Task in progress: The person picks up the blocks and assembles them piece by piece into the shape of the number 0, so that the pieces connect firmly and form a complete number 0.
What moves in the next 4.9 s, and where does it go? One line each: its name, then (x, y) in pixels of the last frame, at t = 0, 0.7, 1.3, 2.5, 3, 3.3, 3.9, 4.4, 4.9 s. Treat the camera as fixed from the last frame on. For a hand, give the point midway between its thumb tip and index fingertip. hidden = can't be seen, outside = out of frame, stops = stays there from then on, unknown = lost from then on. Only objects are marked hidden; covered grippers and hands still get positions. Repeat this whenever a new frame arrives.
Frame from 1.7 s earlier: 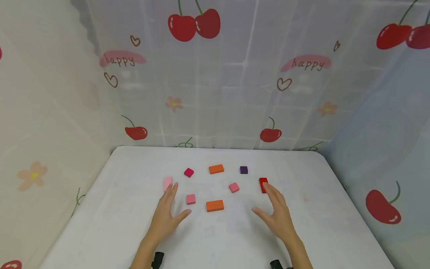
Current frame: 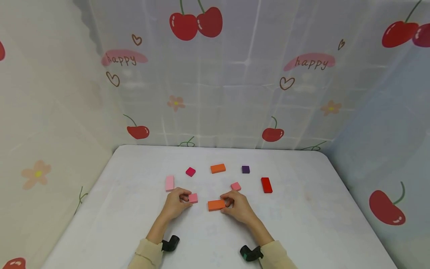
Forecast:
orange rectangular block: (216, 205) (217, 209) (220, 228) (219, 235) stops
pink square block: (193, 198) (196, 204) (200, 224) (203, 227) stops
left hand: (193, 199) (196, 205) (200, 225) (203, 229) stops
right hand: (222, 204) (223, 210) (227, 228) (226, 236) (226, 236) (226, 236) (226, 234) (235, 222) (245, 188)

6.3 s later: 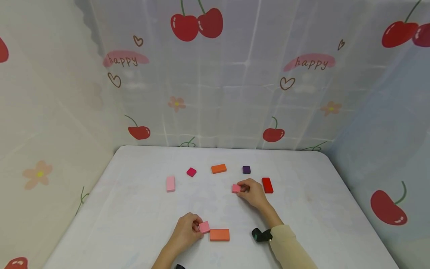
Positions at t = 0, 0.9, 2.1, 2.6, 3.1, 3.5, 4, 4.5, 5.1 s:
pink square block: (236, 188) (241, 204) (236, 225) stops
right hand: (239, 189) (244, 206) (239, 227) (238, 229) (238, 229) (240, 226) (269, 179) (270, 182) (270, 184)

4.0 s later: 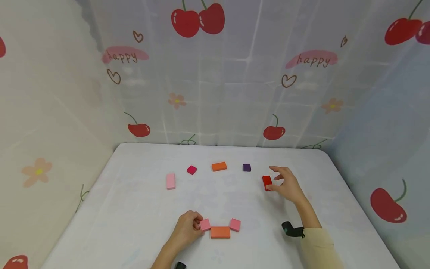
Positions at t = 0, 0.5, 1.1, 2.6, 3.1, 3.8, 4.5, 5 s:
red rectangular block: (267, 182) (267, 182) (268, 182) (244, 200) (236, 206) (235, 208) stops
right hand: (269, 177) (270, 180) (271, 182) (247, 201) (239, 208) (239, 208) (239, 207) (240, 204)

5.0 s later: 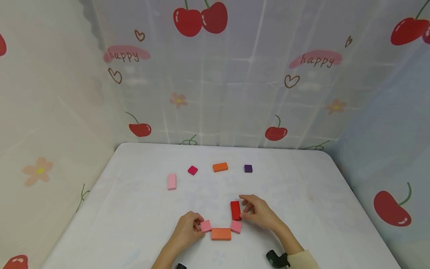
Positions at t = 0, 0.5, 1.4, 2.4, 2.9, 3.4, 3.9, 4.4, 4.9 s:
light pink rectangular block: (172, 182) (172, 182) (172, 182) (172, 182) (172, 182) (172, 181) (173, 181) (173, 181) (185, 194)
left hand: (205, 229) (205, 229) (206, 229) (179, 195) (171, 178) (172, 181) (171, 182) (172, 181) (185, 193)
right hand: (241, 206) (243, 207) (239, 218) stops

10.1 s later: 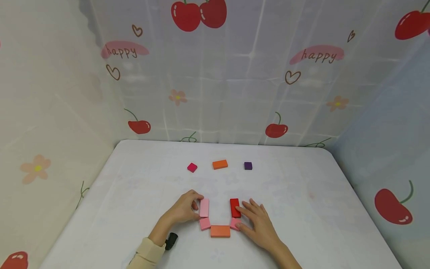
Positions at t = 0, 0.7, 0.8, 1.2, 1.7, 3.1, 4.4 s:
left hand: (204, 208) (210, 210) (211, 213) (209, 216) stops

